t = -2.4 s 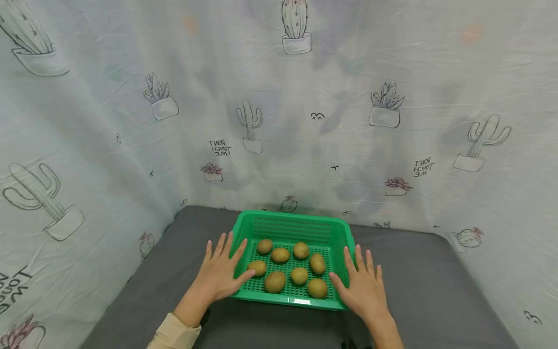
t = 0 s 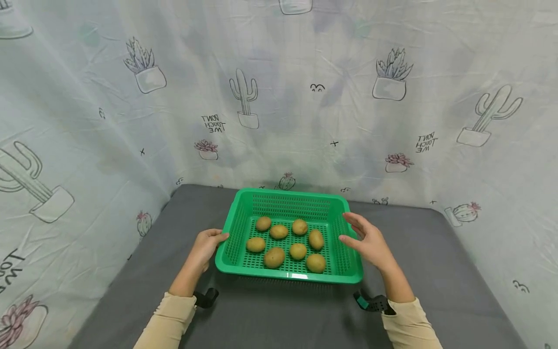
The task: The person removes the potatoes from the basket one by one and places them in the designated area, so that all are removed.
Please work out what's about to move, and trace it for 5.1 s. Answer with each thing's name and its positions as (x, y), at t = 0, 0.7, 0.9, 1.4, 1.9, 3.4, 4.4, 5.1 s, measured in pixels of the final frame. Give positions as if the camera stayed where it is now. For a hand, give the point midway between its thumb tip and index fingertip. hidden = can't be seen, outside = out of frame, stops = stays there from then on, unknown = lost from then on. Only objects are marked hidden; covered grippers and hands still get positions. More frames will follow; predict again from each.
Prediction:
right hand: (340, 226) (326, 217) (321, 218) (313, 222) (311, 229) (311, 239) (310, 246) (307, 233)

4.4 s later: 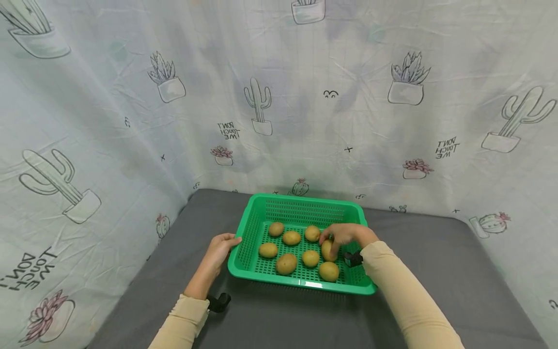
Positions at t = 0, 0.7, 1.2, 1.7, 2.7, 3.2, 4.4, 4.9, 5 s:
oblong yellow potato: (329, 250) (324, 238) (329, 230) (339, 229) (372, 230) (389, 236) (391, 263) stops
right hand: (322, 253) (319, 239) (324, 230) (335, 228) (370, 228) (388, 235) (390, 260) stops

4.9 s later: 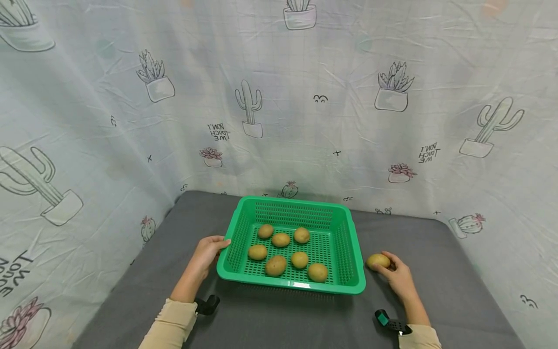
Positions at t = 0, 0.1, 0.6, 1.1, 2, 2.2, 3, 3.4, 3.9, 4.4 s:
right hand: (378, 259) (378, 259) (380, 258) (381, 256) (387, 248) (386, 245) (381, 234) (376, 232) (365, 227) (353, 225)

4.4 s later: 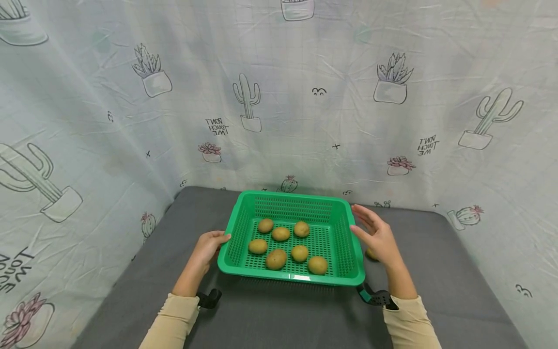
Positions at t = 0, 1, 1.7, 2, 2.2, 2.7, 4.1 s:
right hand: (352, 218) (329, 204) (310, 195) (303, 192) (301, 193) (300, 202) (298, 223)

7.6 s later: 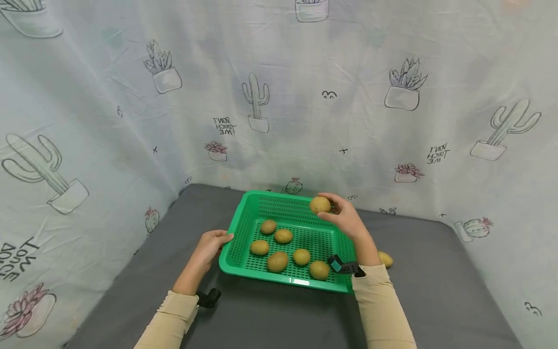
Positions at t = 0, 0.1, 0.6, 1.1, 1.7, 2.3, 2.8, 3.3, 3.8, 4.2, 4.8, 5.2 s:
round yellow potato: (320, 206) (324, 206) (343, 210) (365, 220) (383, 238) (396, 251) (404, 256) (405, 259) stops
right hand: (316, 204) (319, 205) (340, 209) (363, 218) (382, 236) (396, 250) (404, 255) (407, 258) (407, 260) (407, 261) stops

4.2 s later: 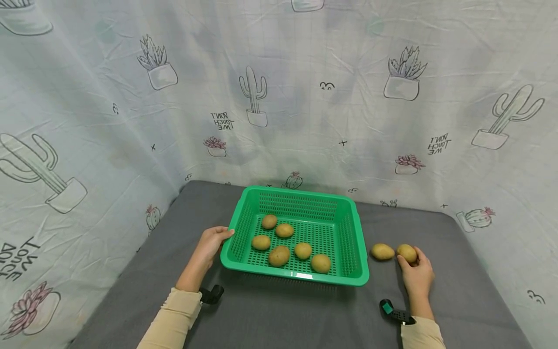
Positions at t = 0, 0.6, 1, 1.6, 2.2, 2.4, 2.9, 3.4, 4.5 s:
right hand: (409, 254) (411, 255) (412, 255) (414, 255) (420, 253) (422, 253) (422, 251) (421, 244) (389, 210)

